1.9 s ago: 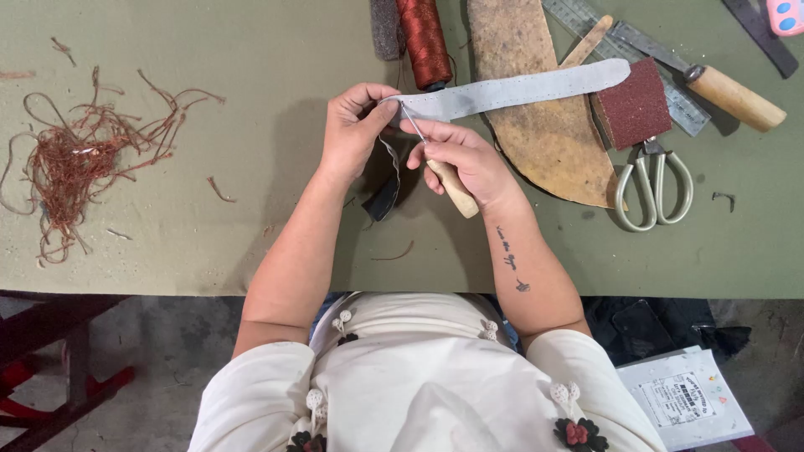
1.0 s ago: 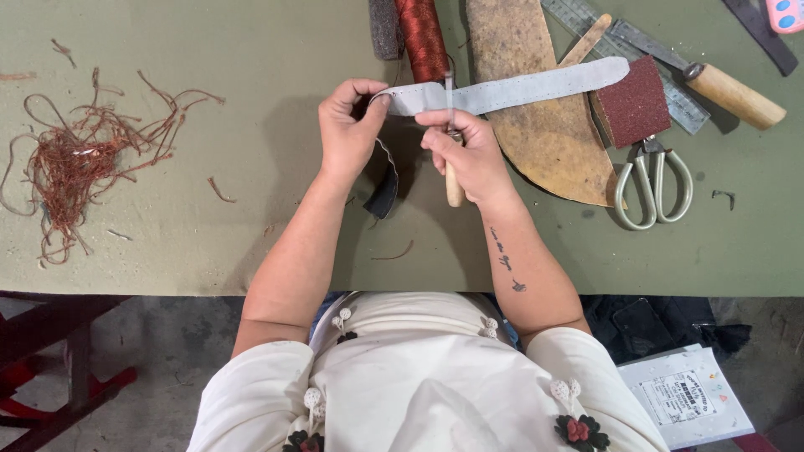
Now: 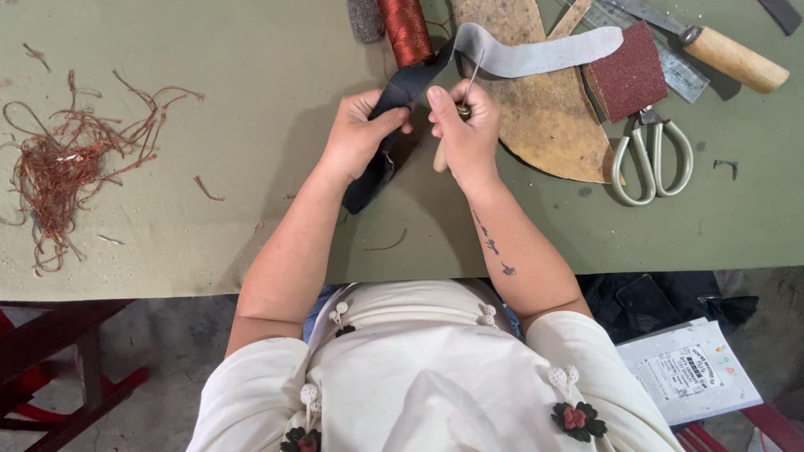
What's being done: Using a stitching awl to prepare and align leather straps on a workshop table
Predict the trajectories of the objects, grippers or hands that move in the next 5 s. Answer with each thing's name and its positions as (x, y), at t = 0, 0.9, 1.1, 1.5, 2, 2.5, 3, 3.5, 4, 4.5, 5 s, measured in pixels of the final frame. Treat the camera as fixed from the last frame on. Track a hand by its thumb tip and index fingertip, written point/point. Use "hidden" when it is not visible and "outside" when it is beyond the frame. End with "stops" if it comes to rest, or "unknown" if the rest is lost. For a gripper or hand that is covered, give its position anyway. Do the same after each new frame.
long black leather strap with grey underside: (421, 75) (423, 84) (421, 86) (412, 90) (413, 93) (412, 96) (417, 100) (418, 89) (406, 82) (399, 88) (411, 83)
wooden-handled stitching awl: (455, 126) (442, 141) (443, 141) (457, 117) (452, 125) (444, 139) (457, 133) (460, 120) (407, 122) (424, 115) (436, 119)
left hand: (407, 109)/(406, 124) (410, 114)/(409, 129) (410, 115)/(407, 130) (406, 107)/(396, 127) (407, 111)/(402, 129) (408, 116)/(401, 129) (410, 126)/(420, 83) (421, 122)/(422, 117) (368, 77)/(376, 80) (363, 76)/(373, 80) (382, 85)/(391, 91)
right hand: (435, 90)/(446, 114) (431, 92)/(432, 101) (437, 87)/(439, 99) (430, 96)/(429, 106) (429, 97)/(425, 109) (429, 92)/(429, 103) (443, 86)/(450, 83) (435, 91)/(441, 86) (399, 128)/(397, 108) (414, 118)/(408, 111) (408, 116)/(409, 101)

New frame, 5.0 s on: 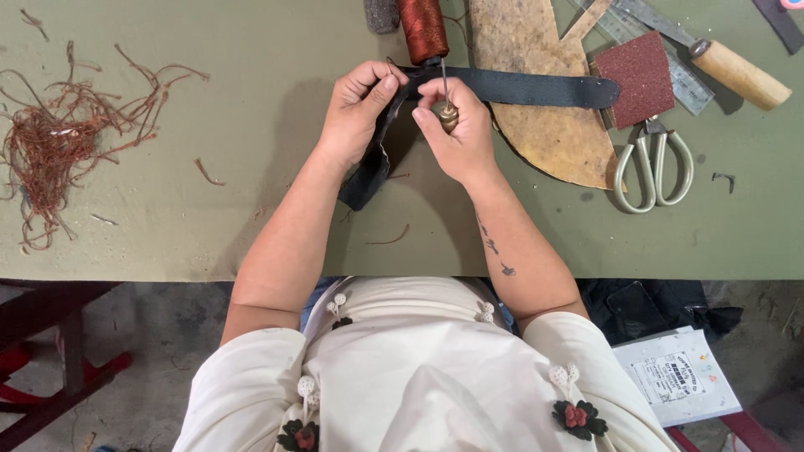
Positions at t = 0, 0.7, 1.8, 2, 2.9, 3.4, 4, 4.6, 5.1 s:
wooden-handled stitching awl: (448, 114) (446, 119) (445, 119) (422, 126) (425, 118) (423, 115) (429, 118) stops
left hand: (395, 76)/(404, 83) (408, 91)/(427, 77) (390, 73)/(390, 82) (375, 64)/(379, 74) (383, 78)/(385, 84) (392, 79)/(391, 88) (397, 84)/(394, 93) (391, 75)/(385, 89) (392, 76)/(386, 87)
right hand: (420, 110)/(422, 95) (412, 111)/(413, 110) (421, 117)/(426, 94) (428, 134)/(417, 122) (418, 121)/(406, 119) (419, 120)/(404, 117) (415, 127)/(416, 118) (429, 121)/(422, 103) (432, 121)/(417, 95)

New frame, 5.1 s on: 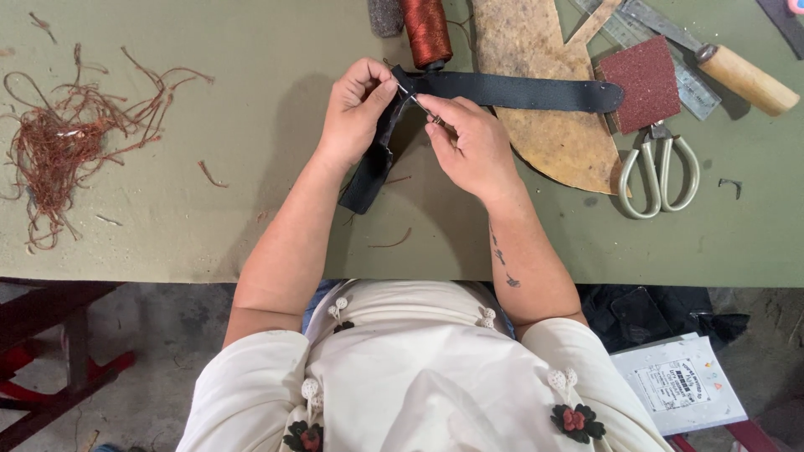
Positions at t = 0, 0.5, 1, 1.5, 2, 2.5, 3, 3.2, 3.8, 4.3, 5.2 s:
right hand: (434, 125)/(419, 99) (440, 125)/(425, 104) (439, 127)/(417, 108) (433, 119)/(419, 100) (434, 122)/(422, 105) (433, 120)/(423, 104) (436, 126)/(423, 116) (436, 128)/(421, 119) (431, 131)/(413, 126) (428, 132)/(409, 118) (425, 134)/(413, 114)

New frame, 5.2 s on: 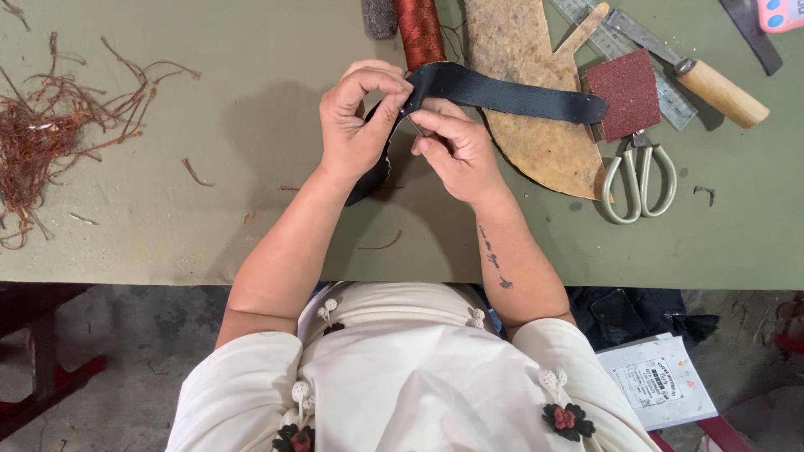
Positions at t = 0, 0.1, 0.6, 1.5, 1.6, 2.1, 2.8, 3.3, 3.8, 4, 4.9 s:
long black leather strap with grey underside: (430, 79) (434, 79) (441, 82) (442, 83) (443, 82) (444, 79) (440, 68) (440, 64) (443, 66) (443, 57) (439, 58)
wooden-handled stitching awl: (423, 133) (426, 132) (432, 128) (431, 120) (430, 121) (430, 123) (433, 122) (430, 122) (434, 122) (429, 120) (436, 120)
left hand: (404, 90)/(399, 94) (406, 93)/(399, 90) (422, 113)/(405, 105) (399, 91)/(400, 100) (398, 89)/(399, 97) (399, 86)/(399, 96) (401, 83)/(401, 90) stops
right hand: (420, 138)/(408, 117) (423, 138)/(413, 117) (428, 136)/(421, 113) (425, 131)/(412, 100) (424, 132)/(411, 99) (428, 130)/(409, 95) (422, 126)/(413, 92) (425, 126)/(414, 91) (432, 127)/(414, 95) (442, 123)/(416, 90) (425, 121)/(418, 88)

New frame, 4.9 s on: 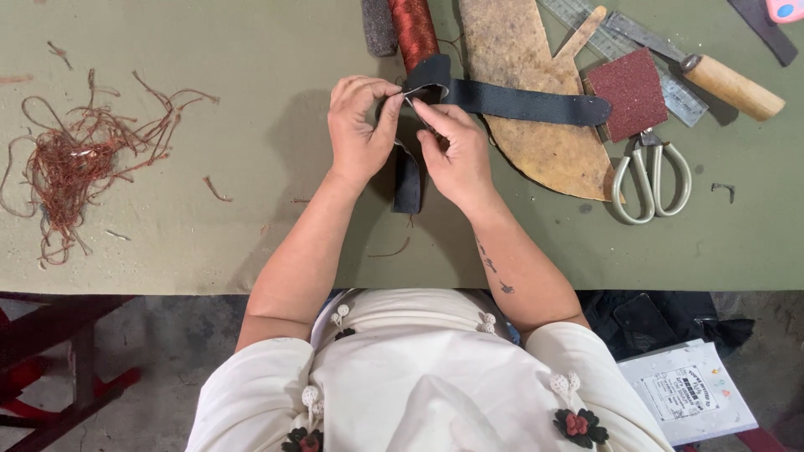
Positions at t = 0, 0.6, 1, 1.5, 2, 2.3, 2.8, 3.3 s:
wooden-handled stitching awl: (433, 131) (418, 135) (414, 134) (428, 126) (433, 126) (433, 126) (433, 127) (443, 123)
right hand: (423, 131)/(414, 101) (409, 140)/(402, 105) (409, 141)/(401, 111) (418, 133)/(411, 105) (419, 126)/(418, 103) (419, 127)/(419, 103) (420, 128)/(419, 108) (429, 121)/(426, 108)

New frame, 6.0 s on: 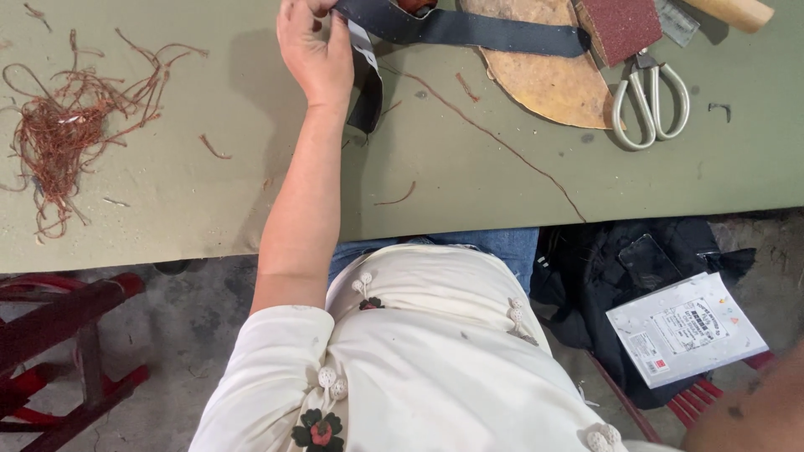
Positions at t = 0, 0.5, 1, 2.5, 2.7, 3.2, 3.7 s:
long black leather strap with grey underside: (396, 24) (393, 20) (380, 23) (433, 65) (441, 61) (500, 21) (483, 9)
wooden-handled stitching awl: hidden (453, 75) (442, 116) (461, 97) (466, 90) (582, 28) hidden
left hand: (334, 15)/(336, 15) (337, 9)/(338, 1) (349, 13)/(355, 3) (405, 68)/outside (417, 71)/(403, 78) (418, 77)/(422, 100) (310, 86)/(311, 103)

